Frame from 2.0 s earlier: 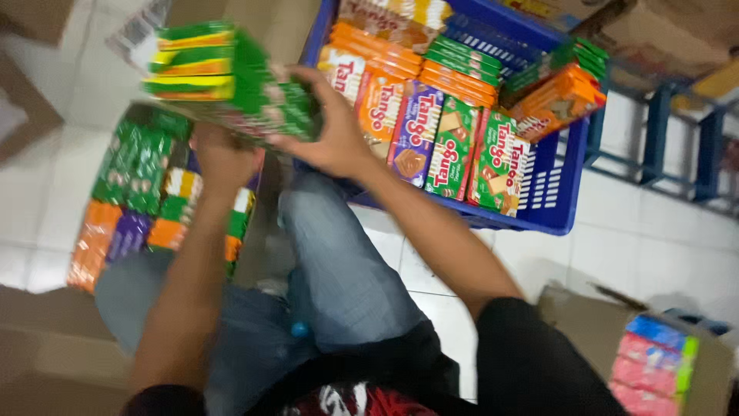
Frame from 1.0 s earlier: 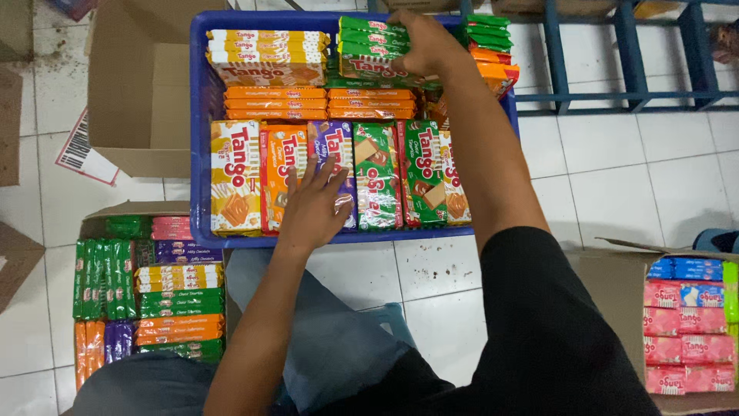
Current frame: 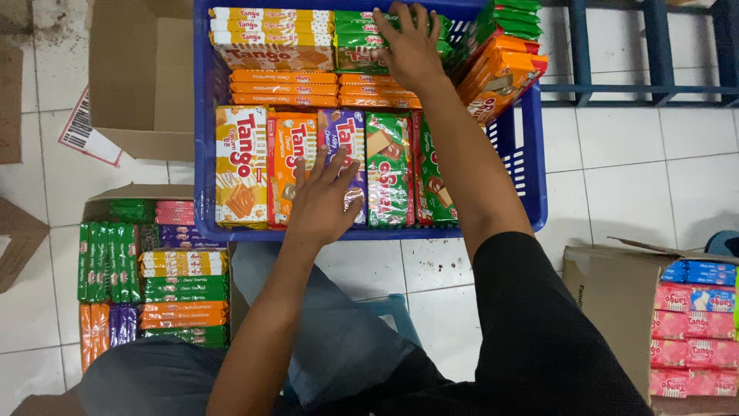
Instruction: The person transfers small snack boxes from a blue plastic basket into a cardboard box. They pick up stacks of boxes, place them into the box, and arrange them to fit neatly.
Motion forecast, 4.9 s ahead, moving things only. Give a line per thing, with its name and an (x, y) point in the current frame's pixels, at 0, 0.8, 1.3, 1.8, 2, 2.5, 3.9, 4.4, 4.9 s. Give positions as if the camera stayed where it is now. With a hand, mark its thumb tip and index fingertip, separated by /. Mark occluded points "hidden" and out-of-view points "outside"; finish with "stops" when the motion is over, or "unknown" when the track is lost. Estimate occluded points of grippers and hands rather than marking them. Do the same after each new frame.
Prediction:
yellow and white Tango wafer stack: (184, 263) (184, 263) (184, 263) (184, 263) (184, 263) (179, 261) (91, 254) (237, 75) (262, 72)
left hand: (361, 198)/(357, 163) (356, 197)/(357, 172) (190, 322)/(168, 304) (167, 287)/(154, 279) (139, 271)/(125, 265) (231, 276)/(207, 238) (152, 263)/(100, 238) (282, 222)/(269, 193) (275, 220)/(263, 190)
right hand: (379, 46)/(376, 14) (320, 114)/(308, 74) (151, 334)/(139, 331) (173, 245)/(164, 239) (152, 238)/(144, 224) (136, 236)/(132, 218) (123, 286)/(102, 210) (271, 93)/(244, 44) (274, 94)/(254, 59)

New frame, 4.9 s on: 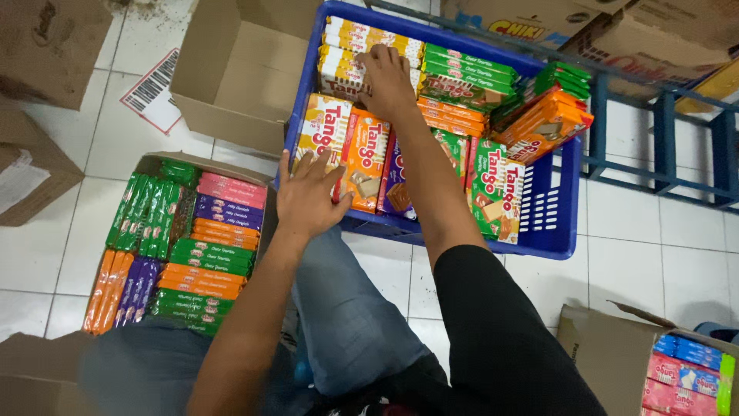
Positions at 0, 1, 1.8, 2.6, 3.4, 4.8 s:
yellow and white Tango wafer stack: (360, 74) (376, 83) stops
green Tango wafer stack: (212, 257) (212, 257) (212, 257) (215, 241) (193, 266) (473, 89)
left hand: (350, 194)/(343, 167) (343, 194)/(339, 177) (242, 267)/(229, 260) (224, 261)/(234, 235) (177, 299)/(172, 248) (296, 155)/(293, 129)
right hand: (362, 94)/(358, 62) (330, 109)/(331, 67) (227, 208)/(215, 194) (198, 212)/(193, 194) (200, 265)/(178, 233) (474, 108)/(483, 63)

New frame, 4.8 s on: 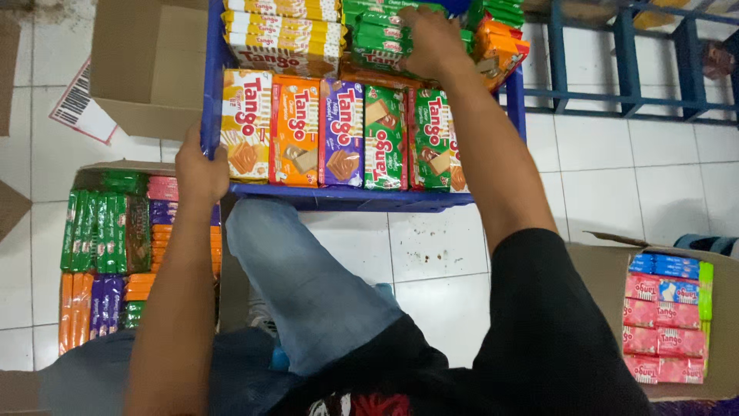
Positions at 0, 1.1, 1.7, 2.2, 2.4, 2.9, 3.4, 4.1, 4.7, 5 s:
green Tango wafer stack: (398, 44) (390, 60) (402, 60) stops
green Tango wafer stack: (111, 232) (111, 232) (111, 232) (111, 232) (111, 232) (120, 241) (138, 236) (124, 268) (523, 96) (526, 55)
left hand: (218, 148)/(208, 120) (222, 153)/(210, 126) (53, 228)/(16, 221) (152, 345)/(149, 332) (150, 360)/(116, 359) (164, 369)/(146, 351) (158, 357)/(117, 356) (126, 284)/(73, 255) (450, 115)/(441, 77) (443, 97)/(438, 62)
right hand: (402, 65)/(400, 12) (393, 73)/(367, 33) (225, 132)/(201, 89) (124, 237)/(107, 225) (135, 232)/(111, 233) (147, 237)/(103, 248) (158, 239)/(122, 231) (134, 268)/(136, 216) (529, 102)/(560, 82) (528, 47)/(560, 54)

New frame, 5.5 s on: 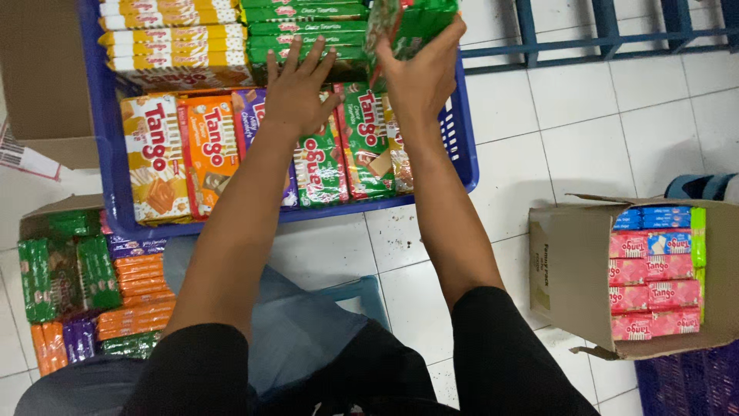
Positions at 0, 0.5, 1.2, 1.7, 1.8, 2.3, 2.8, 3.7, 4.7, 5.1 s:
green Tango wafer stack: (410, 32) (409, 60) (414, 134) stops
orange Tango wafer stack: (135, 320) (135, 320) (135, 320) (135, 320) (135, 320) (135, 320) (135, 320) (135, 320) (141, 298) (78, 286)
left hand: (343, 93)/(335, 52) (335, 110)/(332, 68) (374, 173)/(375, 132) (370, 175)/(376, 133) (363, 181)/(373, 137) (325, 220)/(317, 176) (217, 285)/(211, 252) (122, 395)/(116, 409) (169, 292)/(169, 289) (77, 314)/(43, 309)
right hand: (382, 38)/(445, 16) (395, 36)/(436, 4) (415, 116)/(422, 119) (407, 129)/(419, 116) (407, 133)/(422, 117) (380, 152)/(385, 115) (357, 196)/(402, 163) (58, 339)/(73, 327) (87, 285)/(83, 276) (101, 271)/(89, 258)

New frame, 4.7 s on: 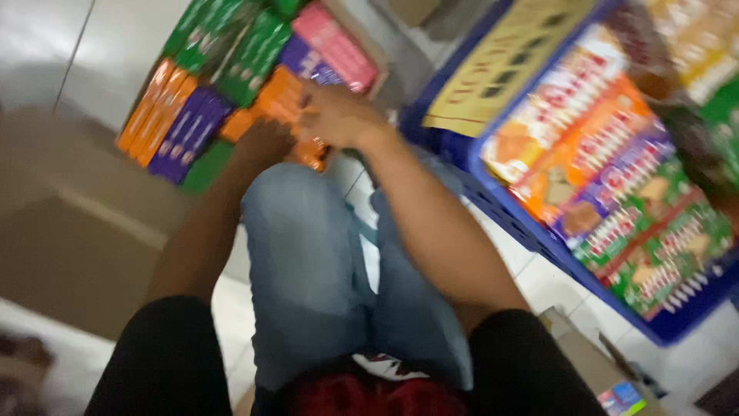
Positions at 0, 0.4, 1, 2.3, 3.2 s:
orange Tango wafer stack: (277, 136) (290, 110) (570, 208) (571, 112) (598, 145)
left hand: (288, 144)/(289, 140) (286, 147)/(271, 119) (595, 239)/(604, 154) (511, 157)/(528, 125) (478, 223)/(466, 170)
right hand: (305, 121)/(302, 103) (357, 138)/(358, 115) (579, 219)/(622, 167) (510, 159)/(591, 113) (544, 186)/(595, 155)

